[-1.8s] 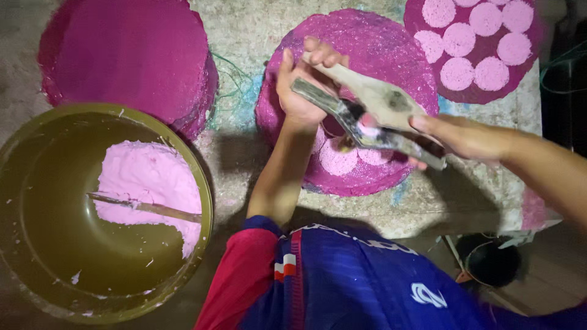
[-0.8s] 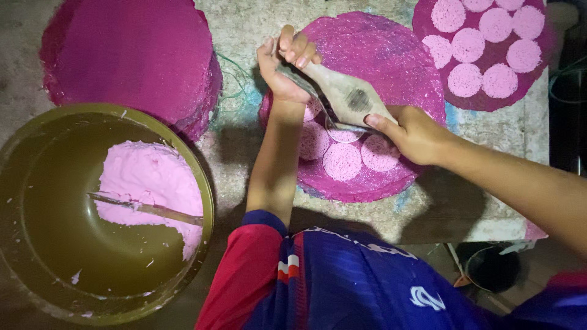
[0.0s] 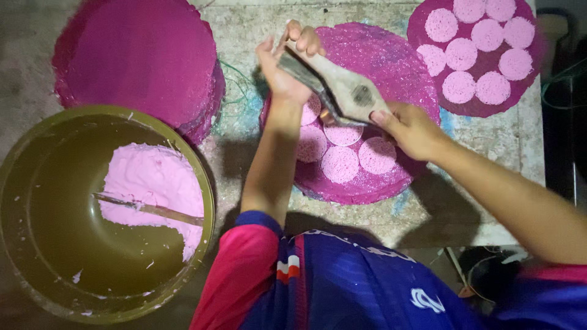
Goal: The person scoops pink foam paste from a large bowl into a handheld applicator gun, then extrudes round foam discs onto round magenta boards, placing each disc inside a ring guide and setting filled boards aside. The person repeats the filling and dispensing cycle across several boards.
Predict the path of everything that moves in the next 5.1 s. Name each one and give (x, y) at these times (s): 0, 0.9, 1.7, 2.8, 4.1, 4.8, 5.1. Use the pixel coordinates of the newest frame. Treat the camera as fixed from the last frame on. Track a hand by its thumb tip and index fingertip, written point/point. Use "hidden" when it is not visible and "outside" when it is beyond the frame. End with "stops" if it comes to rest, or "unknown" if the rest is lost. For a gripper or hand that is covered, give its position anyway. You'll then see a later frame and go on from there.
wooden hand press with brass nozzle: (349, 97) (496, 138) (472, 132) (394, 82) (411, 75) (467, 101) (485, 123)
thin white ring guide: (343, 128) (344, 125) (377, 109) (377, 109) (377, 109) (372, 107) (370, 107)
left hand: (271, 38)/(293, 42) (349, 143)/(332, 91) (396, 86)/(366, 45) (316, 23)/(336, 41) (367, 69)/(370, 76) (355, 126)/(375, 103) (367, 131)/(369, 81)
right hand: (376, 114)/(380, 123) (514, 194)/(471, 162) (498, 173)/(453, 169) (419, 91)/(429, 99) (442, 88)/(442, 110) (487, 131)/(451, 143) (499, 154)/(459, 154)

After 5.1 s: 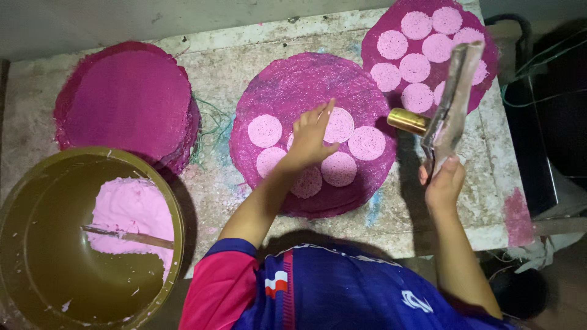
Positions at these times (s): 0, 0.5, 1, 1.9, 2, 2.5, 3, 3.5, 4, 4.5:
wooden hand press with brass nozzle: (443, 128) (439, 133) (277, 302) (135, 251) (108, 262) (47, 280) (81, 279) (70, 285) (42, 288) (118, 247)
thin white ring guide: (336, 125) (290, 91) (285, 73) stops
long narrow spatula: (128, 236) (128, 236) (128, 236) (128, 236) (128, 236) (128, 236) (158, 210) (175, 241) (161, 233) (107, 263)
left hand: (337, 147)/(331, 101) (316, 118)/(292, 54) (299, 285)/(300, 284) (160, 272)/(170, 258) (148, 279)/(152, 264) (86, 275)/(66, 271) (106, 271)/(79, 271) (95, 271)/(74, 273) (64, 274)/(38, 274) (136, 245)/(114, 230)
right hand: (458, 157)/(427, 160) (446, 166)/(420, 170) (323, 260)/(323, 241) (156, 193)/(110, 194) (128, 233)/(77, 237) (121, 218)/(105, 208) (174, 199)/(185, 191) (188, 235)/(198, 228) (177, 224)/(181, 216) (123, 255)/(113, 247)

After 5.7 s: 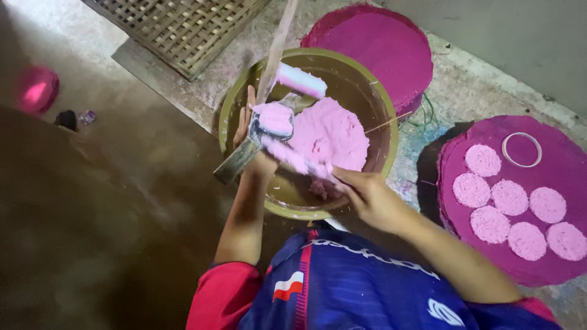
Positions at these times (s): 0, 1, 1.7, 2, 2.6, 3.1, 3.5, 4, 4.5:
wooden hand press with brass nozzle: (271, 115) (312, 164) (283, 143) (272, 126) (243, 95) (399, 194) (410, 260) (517, 265) outside
long narrow spatula: (310, 166) (364, 175) (374, 163) (297, 149) (312, 152) (325, 161) stops
round magenta mesh mat with pink discs: (518, 197) (518, 197) (518, 197) (518, 197) (518, 197) (518, 197) (518, 197) (510, 211) (489, 211)
left hand: (254, 105)/(260, 91) (315, 164)/(316, 156) (283, 138)/(293, 131) (268, 123)/(260, 103) (260, 111)/(245, 95) (365, 211)/(379, 192) (398, 270)/(411, 248) (490, 207)/(509, 193) (429, 145)/(440, 141)
right hand: (345, 185)/(334, 165) (347, 183)/(346, 171) (362, 177)/(357, 166) (327, 178)/(312, 152) (334, 168)/(322, 148) (486, 186)/(466, 134) (445, 296)/(457, 282) outside/(493, 297) outside/(531, 309)

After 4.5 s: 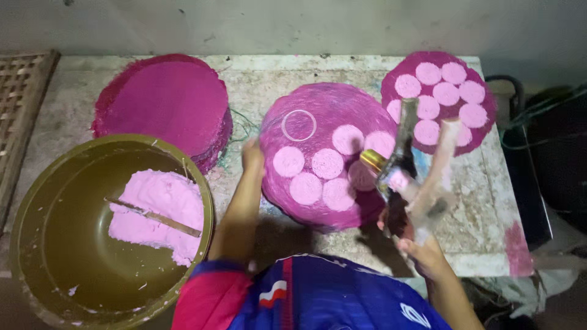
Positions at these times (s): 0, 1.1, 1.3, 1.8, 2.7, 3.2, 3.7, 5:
wooden hand press with brass nozzle: (413, 183) (396, 194) (375, 184) (332, 177) (313, 156) (311, 163) (305, 152) (396, 147)
thin white ring guide: (298, 126) (294, 180) (293, 180) (294, 180) (294, 180) (294, 180) (294, 180) (293, 147)
left hand: (263, 131)/(269, 121) (298, 202)/(285, 159) (303, 188)/(279, 148) (260, 151)/(264, 133) (250, 124)/(255, 125) (246, 129)/(252, 129) (239, 117)/(249, 117) (301, 147)/(286, 120)
right hand: (403, 244)/(392, 206) (383, 251)/(378, 210) (384, 238)/(362, 213) (372, 183)/(375, 203) (337, 168)/(349, 173) (334, 169)/(351, 192) (331, 165)/(335, 165) (423, 179)/(389, 154)

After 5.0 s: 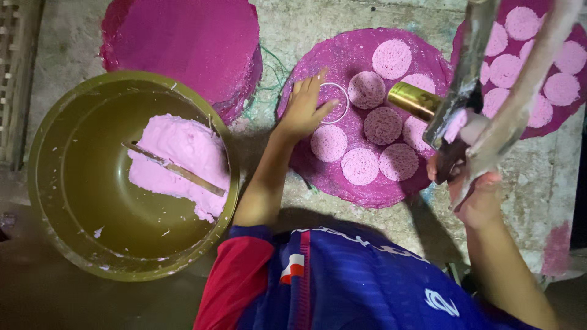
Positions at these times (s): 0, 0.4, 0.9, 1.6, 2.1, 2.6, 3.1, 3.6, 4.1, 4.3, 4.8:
wooden hand press with brass nozzle: (468, 128) (368, 105) (340, 90) (336, 84) (346, 62) (350, 58) (410, 61) (486, 108) (503, 127) (510, 130) (508, 142)
thin white ring guide: (329, 103) (328, 102) (326, 102) (326, 102) (326, 102) (326, 102) (326, 100) (323, 102) (322, 101) (321, 100) (323, 90)
left hand: (336, 103)/(323, 66) (276, 41)/(312, 40) (265, 48)/(282, 61) (265, 39)/(281, 52) (266, 16)/(287, 29) (294, 44)/(316, 49) (342, 101)/(329, 80) (328, 85)/(330, 85) (315, 101)/(326, 87) (323, 106)/(321, 77) (335, 105)/(309, 57)
right hand: (498, 180)/(451, 133) (398, 113)/(392, 143) (361, 104)/(383, 118) (358, 96)/(377, 110) (368, 75)/(386, 82) (372, 75)/(377, 76) (425, 99)/(401, 104) (485, 150)/(453, 146) (497, 172)/(461, 154) (499, 177)/(464, 155) (504, 184)/(465, 168)

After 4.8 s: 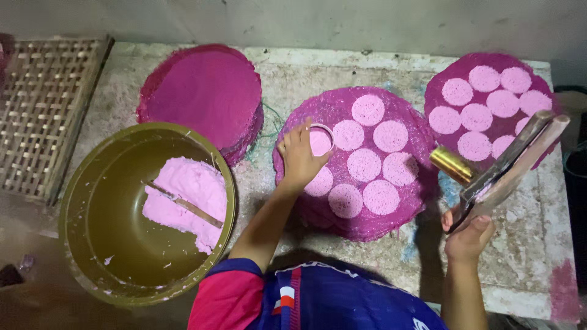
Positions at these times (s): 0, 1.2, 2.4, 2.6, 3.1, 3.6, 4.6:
wooden hand press with brass nozzle: (491, 183) (394, 166) (137, 239) (171, 214) (167, 213) (171, 208) (121, 238)
thin white ring guide: (317, 140) (322, 98) stops
long narrow spatula: (183, 204) (183, 204) (183, 204) (183, 204) (183, 204) (201, 206) (231, 211)
left hand: (331, 154)/(307, 115) (321, 239)/(338, 162) (112, 254)/(127, 233) (173, 243)/(191, 227) (197, 235)/(198, 226) (182, 233)/(179, 225) (139, 229)/(126, 226)
right hand: (492, 223)/(458, 210) (424, 184)/(396, 224) (228, 190)/(215, 183) (203, 154)/(179, 158) (221, 204)/(171, 218) (191, 198)/(142, 199) (269, 196)/(257, 195)

